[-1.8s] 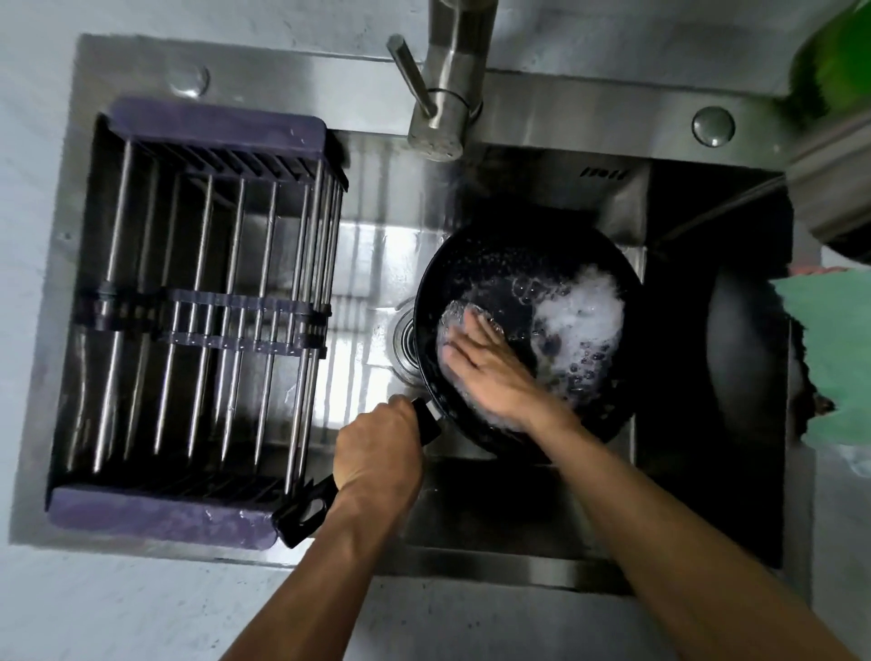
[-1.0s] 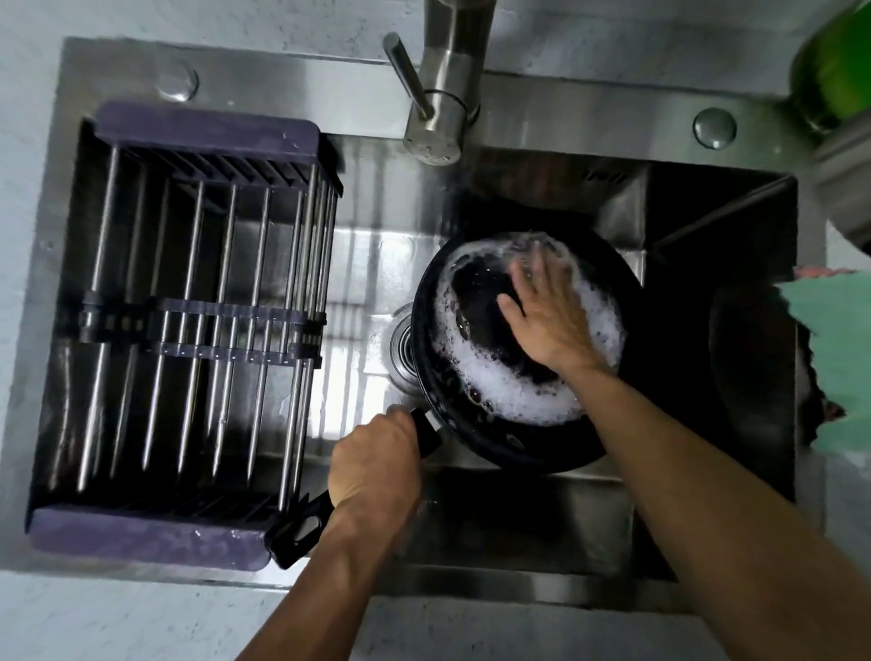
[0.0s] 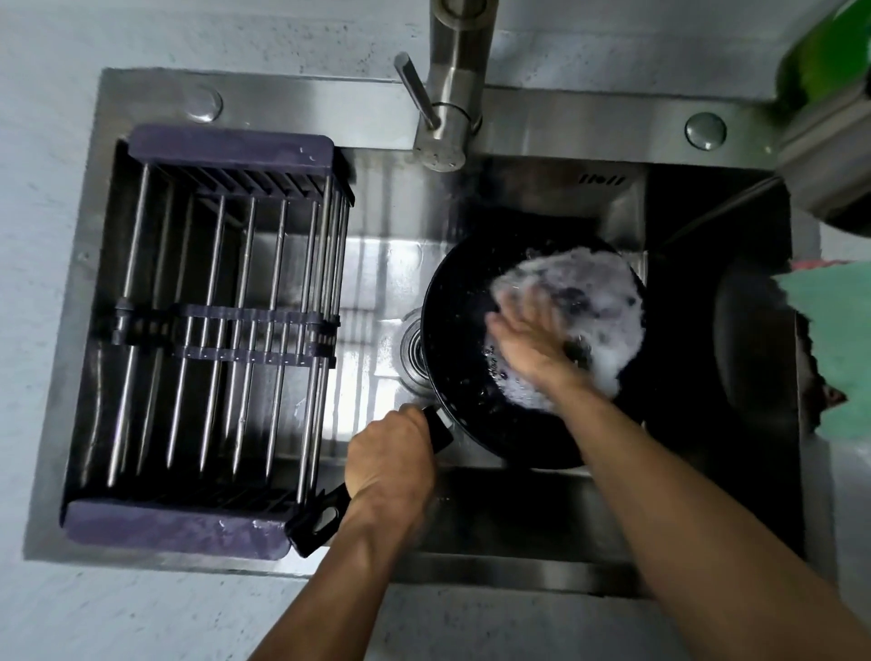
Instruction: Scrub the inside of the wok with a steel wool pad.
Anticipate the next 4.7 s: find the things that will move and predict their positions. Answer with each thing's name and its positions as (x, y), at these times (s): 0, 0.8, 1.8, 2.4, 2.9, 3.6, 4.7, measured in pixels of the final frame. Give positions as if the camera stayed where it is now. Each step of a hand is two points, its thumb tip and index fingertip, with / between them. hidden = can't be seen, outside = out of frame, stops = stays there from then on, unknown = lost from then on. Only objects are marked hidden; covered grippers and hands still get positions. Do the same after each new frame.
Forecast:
black wok: (533, 348) (541, 348) (489, 348) (488, 347) (482, 345) stops
steel wool pad: (517, 293) (484, 311) (412, 300) (405, 278) (561, 363) (541, 385) (449, 374)
left hand: (407, 435)/(409, 414) (411, 436)/(414, 414) (383, 427)/(365, 421) (379, 417)/(364, 432) (380, 421)/(369, 432) (379, 439)/(364, 419) (382, 436)/(370, 420)
right hand: (478, 331)/(483, 301) (471, 335)/(478, 312) (406, 329)/(416, 293) (412, 311)/(422, 270) (534, 375)/(545, 381) (495, 437)/(494, 411) (427, 398)/(422, 377)

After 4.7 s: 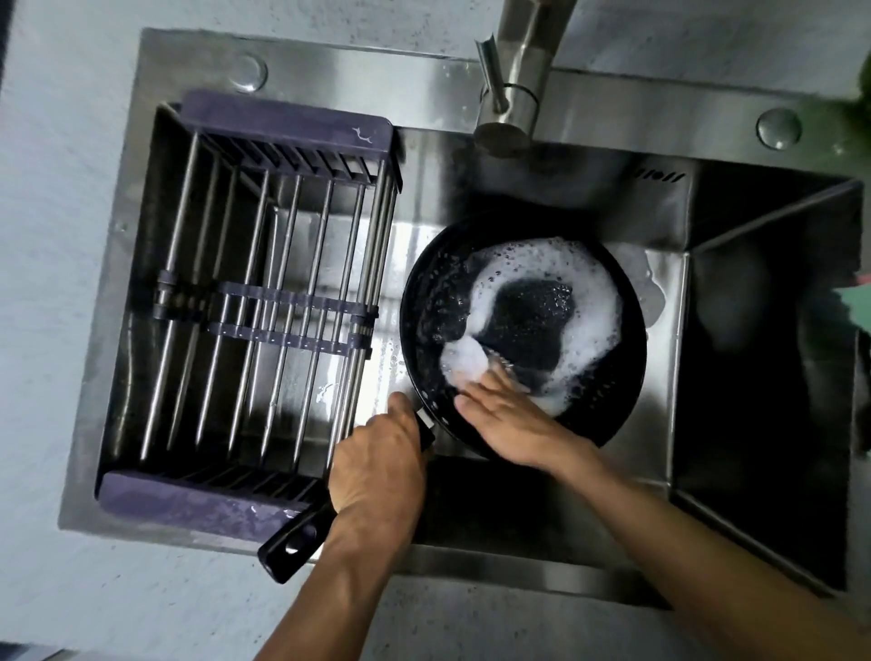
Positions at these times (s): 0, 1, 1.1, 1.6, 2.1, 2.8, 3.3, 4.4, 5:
steel wool pad: (479, 368) (581, 290) (576, 368) (508, 423) (445, 337) (556, 247) (584, 360) (459, 307) (474, 245)
left hand: (412, 428)/(400, 410) (408, 408)/(396, 421) (410, 410)/(396, 419) (411, 414)/(398, 411) (413, 407)/(399, 414) (412, 405)/(399, 419) (413, 420)/(400, 408) (416, 408)/(404, 415) (412, 408)/(402, 409)
right hand: (457, 392)/(450, 369) (547, 325)/(565, 296) (522, 380)/(530, 351) (497, 428)/(489, 419) (457, 360)/(461, 321) (496, 276)/(536, 239) (562, 377)/(559, 365) (449, 334)/(453, 293) (440, 264)/(469, 235)

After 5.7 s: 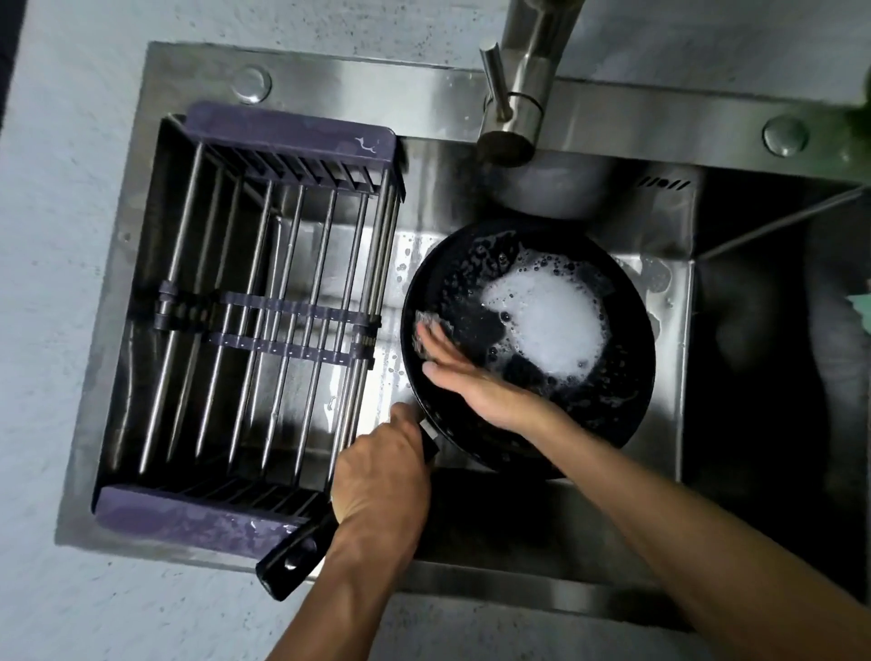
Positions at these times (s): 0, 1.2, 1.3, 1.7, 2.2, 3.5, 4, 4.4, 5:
steel wool pad: (431, 333) (559, 412) (603, 310) (560, 336) (551, 306) (596, 285) (520, 291) (463, 270) (478, 269)
right hand: (417, 355)/(421, 312) (566, 425)/(547, 383) (573, 365)/(572, 334) (541, 377)/(540, 318) (503, 337)/(512, 301) (569, 333)/(576, 290) (505, 334)/(507, 296) (464, 317)/(462, 278) (485, 316)/(484, 279)

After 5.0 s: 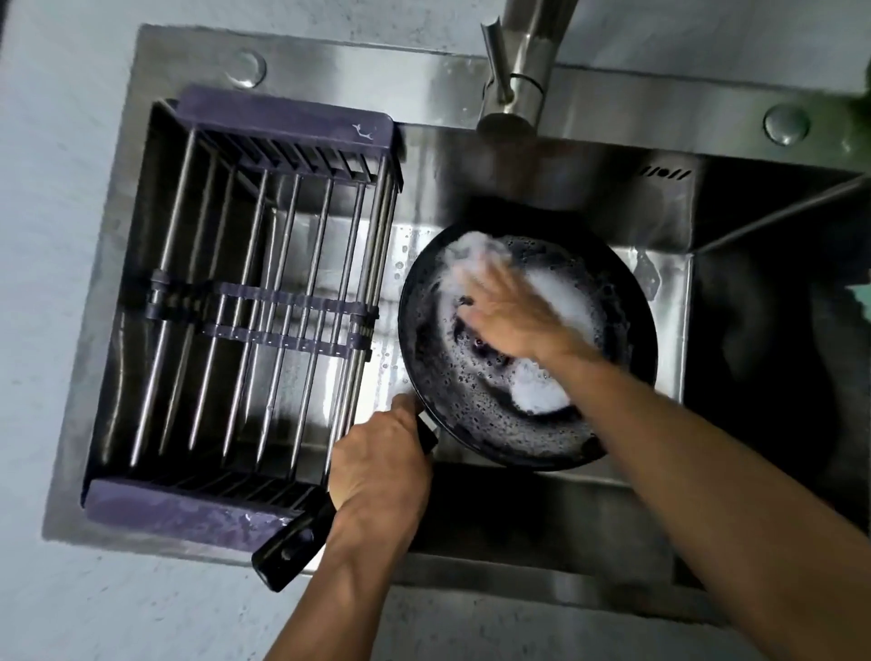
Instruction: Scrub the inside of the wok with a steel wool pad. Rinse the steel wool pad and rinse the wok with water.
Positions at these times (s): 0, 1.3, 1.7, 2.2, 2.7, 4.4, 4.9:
steel wool pad: (476, 260) (582, 281) (453, 278) (579, 334) (638, 287) (592, 325) (636, 331)
metal faucet lever: (497, 61) (497, 61) (497, 61) (497, 61) (509, 41) (499, 85) (499, 85)
left hand: (413, 417)/(402, 404) (423, 427)/(402, 404) (412, 424)/(403, 405) (448, 439)/(418, 390) (538, 116)/(512, 80) (600, 313)/(651, 305) unknown
right hand: (483, 307)/(482, 271) (534, 324)/(548, 288) (436, 324)/(426, 281) (587, 349)/(588, 313) (660, 275)/(670, 236) (661, 250)/(603, 272) unknown

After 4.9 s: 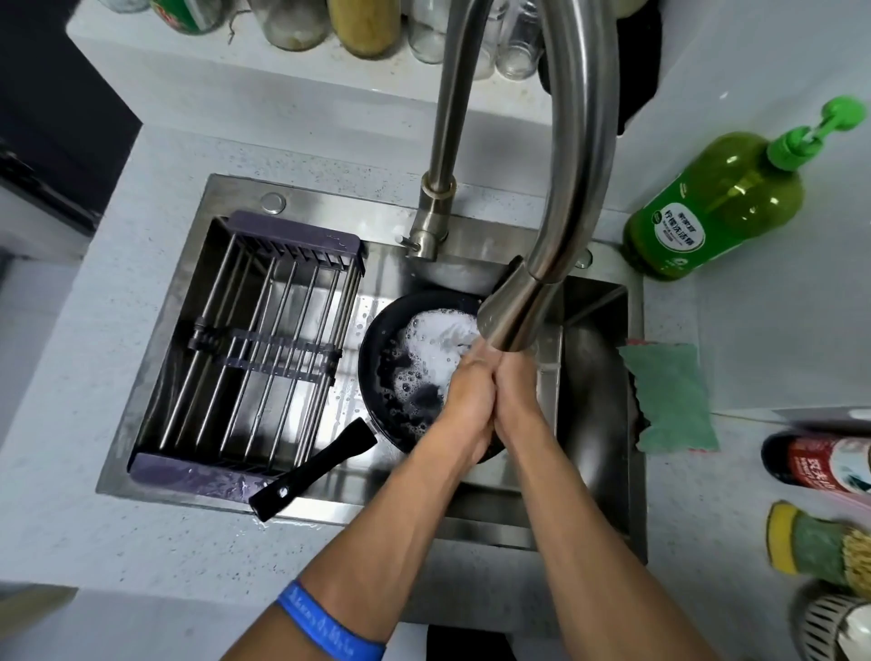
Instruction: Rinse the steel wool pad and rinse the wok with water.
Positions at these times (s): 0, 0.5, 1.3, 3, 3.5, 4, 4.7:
steel wool pad: (487, 366) (510, 370) (472, 352) (661, 315) stops
pull-out faucet spray head: (514, 308) (514, 308) (514, 308) (514, 308) (514, 308) (514, 308) (492, 328)

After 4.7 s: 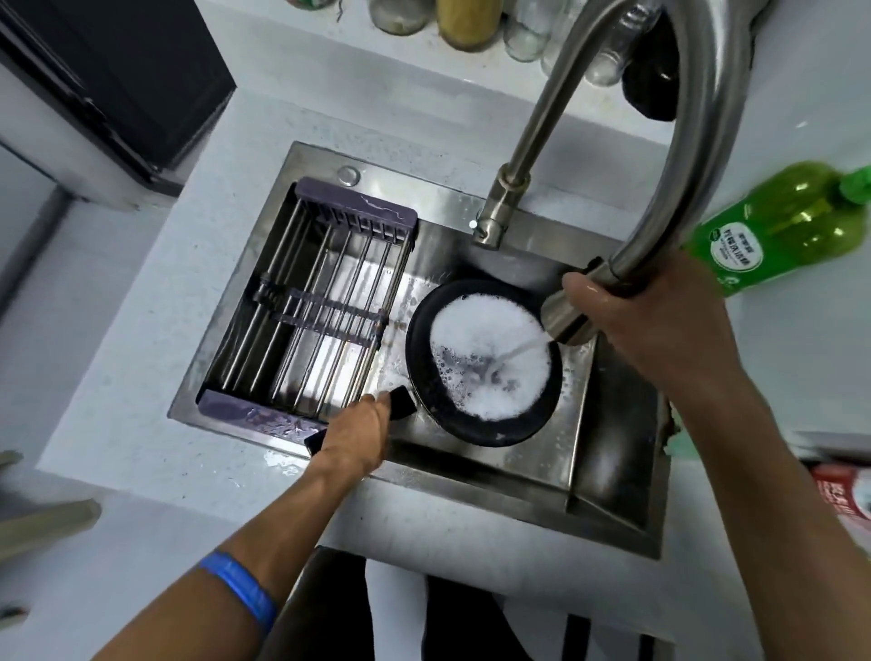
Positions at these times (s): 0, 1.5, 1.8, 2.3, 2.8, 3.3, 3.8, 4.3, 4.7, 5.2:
black wok: (483, 361) (483, 361) (482, 362) (481, 361) (489, 361) (523, 393) (529, 359) (521, 367) (505, 362) (498, 365)
pull-out faucet spray head: (578, 308) (605, 300) (606, 338) (570, 360) (575, 356) (592, 311) (593, 311) (611, 274) (626, 262) (641, 309)
left hand: (378, 423)/(386, 398) (381, 418)/(386, 409) (381, 418)/(385, 405) (380, 421)/(384, 405) (433, 413)/(401, 401) (455, 451)/(409, 463) (442, 441)/(406, 434) (441, 445)/(404, 433) (424, 435)/(393, 418) (422, 440)/(387, 428)
right hand: (565, 272)/(590, 304) (588, 293)/(602, 307) (586, 324)/(615, 350) (558, 340)/(593, 370) (563, 330)/(572, 354) (586, 285)/(597, 316) (587, 281)/(608, 316) (603, 265)/(607, 284) (620, 256)/(632, 266) (622, 291)/(641, 321)

